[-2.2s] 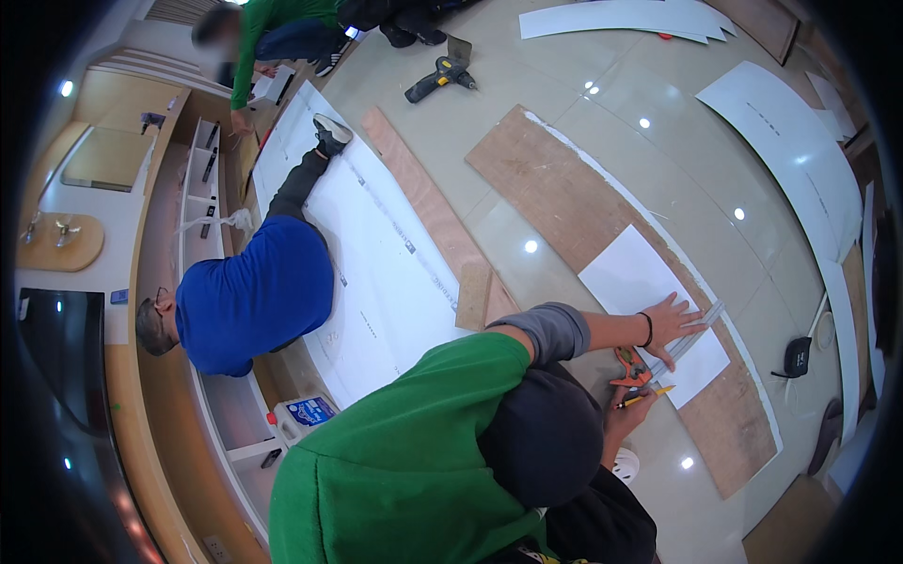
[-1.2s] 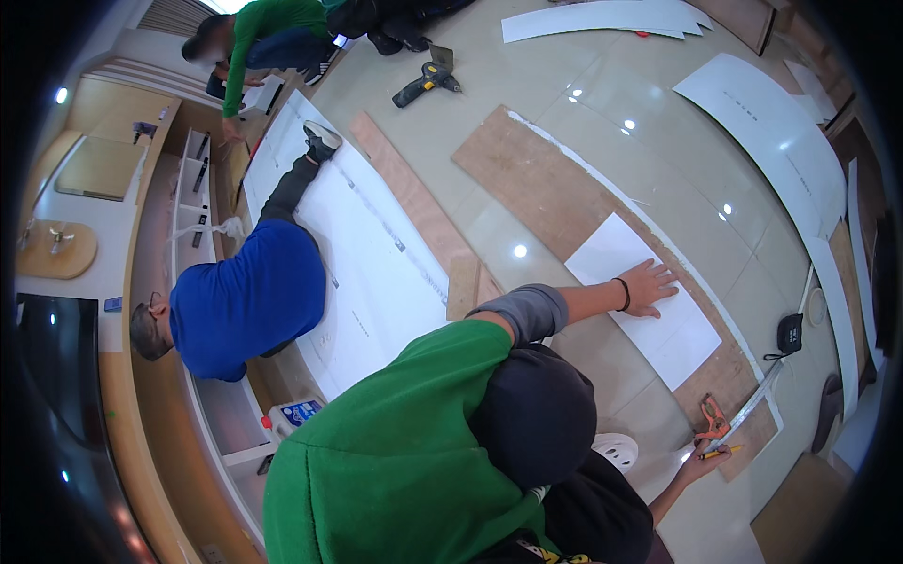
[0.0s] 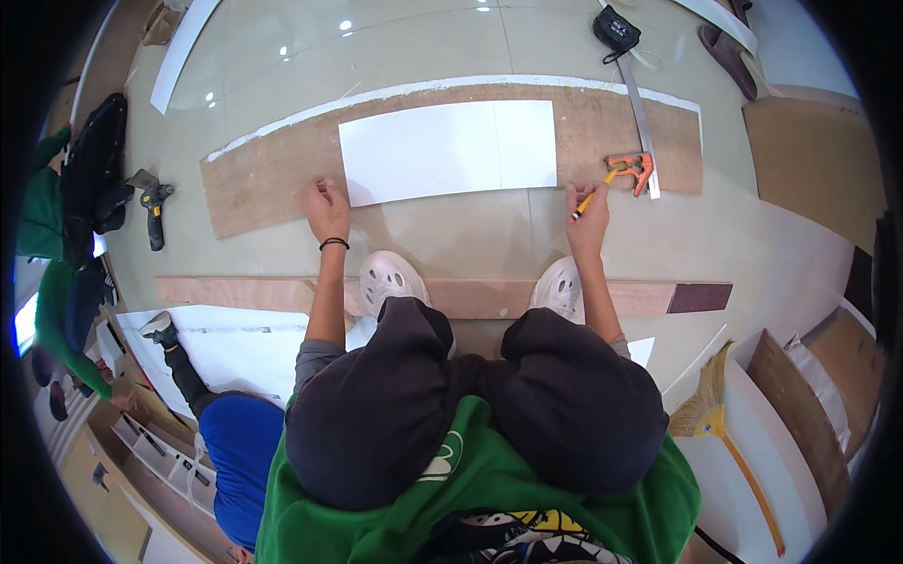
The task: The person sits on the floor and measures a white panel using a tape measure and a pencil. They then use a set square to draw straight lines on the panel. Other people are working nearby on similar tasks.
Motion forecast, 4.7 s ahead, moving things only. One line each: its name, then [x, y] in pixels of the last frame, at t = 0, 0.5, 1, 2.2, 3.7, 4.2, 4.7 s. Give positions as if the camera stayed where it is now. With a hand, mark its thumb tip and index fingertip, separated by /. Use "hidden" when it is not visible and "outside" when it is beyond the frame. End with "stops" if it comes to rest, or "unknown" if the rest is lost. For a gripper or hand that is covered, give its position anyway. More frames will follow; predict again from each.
small white rectangular panel: [449, 149] [454, 149] [422, 139] [501, 135] [494, 137] stops
orange-handled metal set square: [642, 141] [642, 141] [642, 141] [646, 150] [537, 164] [539, 162] [537, 170]
yellow pencil: [594, 193] [572, 175] [538, 128] [669, 185] [569, 199] stops
left hand: [329, 182]/[322, 176] [360, 166]/[350, 171] [334, 161]/[335, 164] [448, 114]/[449, 85] [522, 104]/[518, 96] [507, 100]/[517, 92] [369, 97]/[359, 78]
right hand: [572, 186]/[585, 190] [550, 168]/[570, 170] [528, 137]/[549, 130] [633, 186]/[652, 190] [541, 207]/[553, 204] [541, 205]/[553, 190] [540, 208]/[556, 204]

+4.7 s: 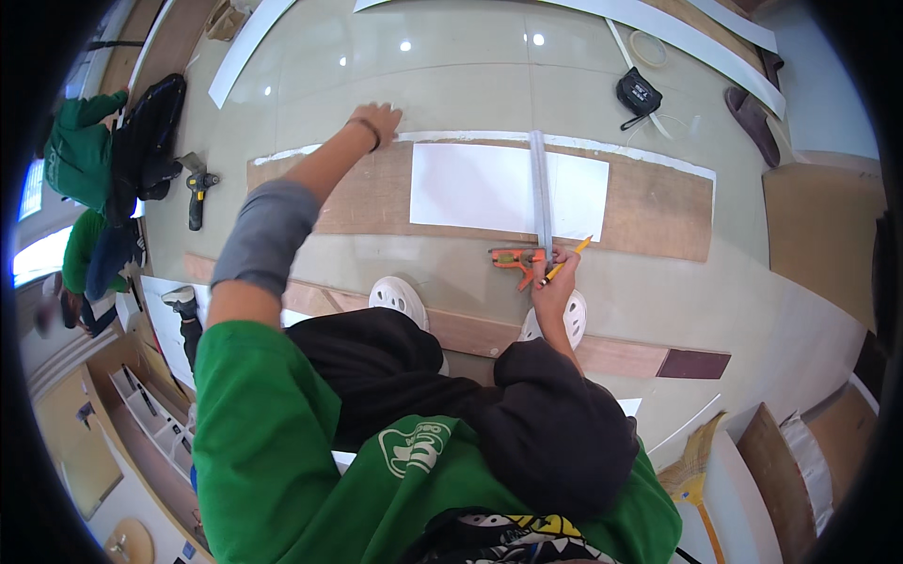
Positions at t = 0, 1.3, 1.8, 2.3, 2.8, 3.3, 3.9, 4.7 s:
small white rectangular panel: [509, 190] [367, 60] outside outside outside outside stops
yellow pencil: [567, 259] [644, 190] stops
left hand: [401, 137]/[394, 117] [269, 111]/[282, 96] [262, 90]/[261, 104] [278, 99]/[259, 113] unknown
right hand: [541, 262]/[556, 260] [566, 52]/[579, 32] unknown

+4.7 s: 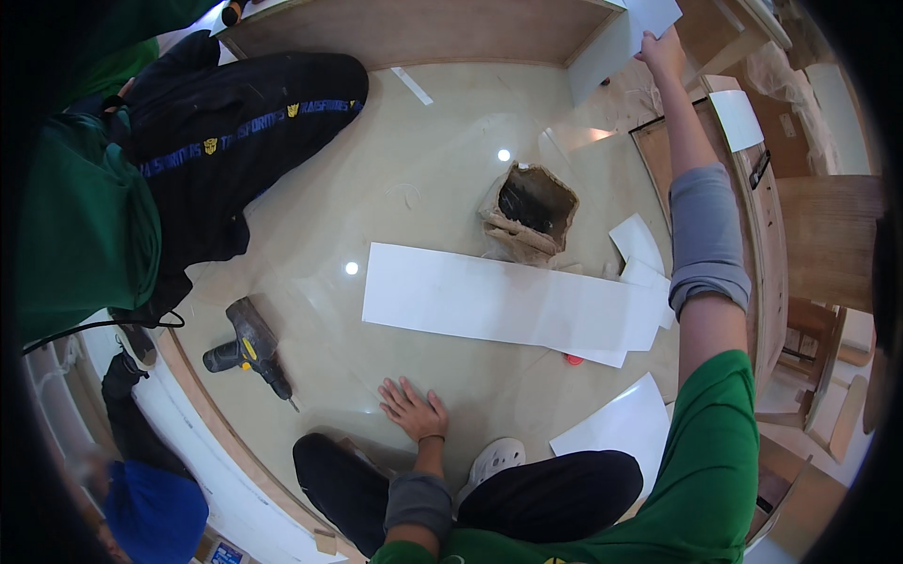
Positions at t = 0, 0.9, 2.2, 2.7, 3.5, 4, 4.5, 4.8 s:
small white rectangular panel: [621, 42] outside [456, 530] [459, 545] stops
orange-handled metal set square: hidden outside outside outside outside outside outside [457, 555]
left hand: [430, 393]/[399, 377] [428, 356]/[390, 342] [428, 499]/[419, 493] [412, 526]/[433, 521] [420, 531]/[441, 526] [424, 549]/[457, 539] [429, 549]/[467, 541] [435, 548]/[472, 539]
right hand: [647, 31]/[655, 22] outside [463, 556]/[459, 548] outside outside outside outside [439, 563]/[443, 562]

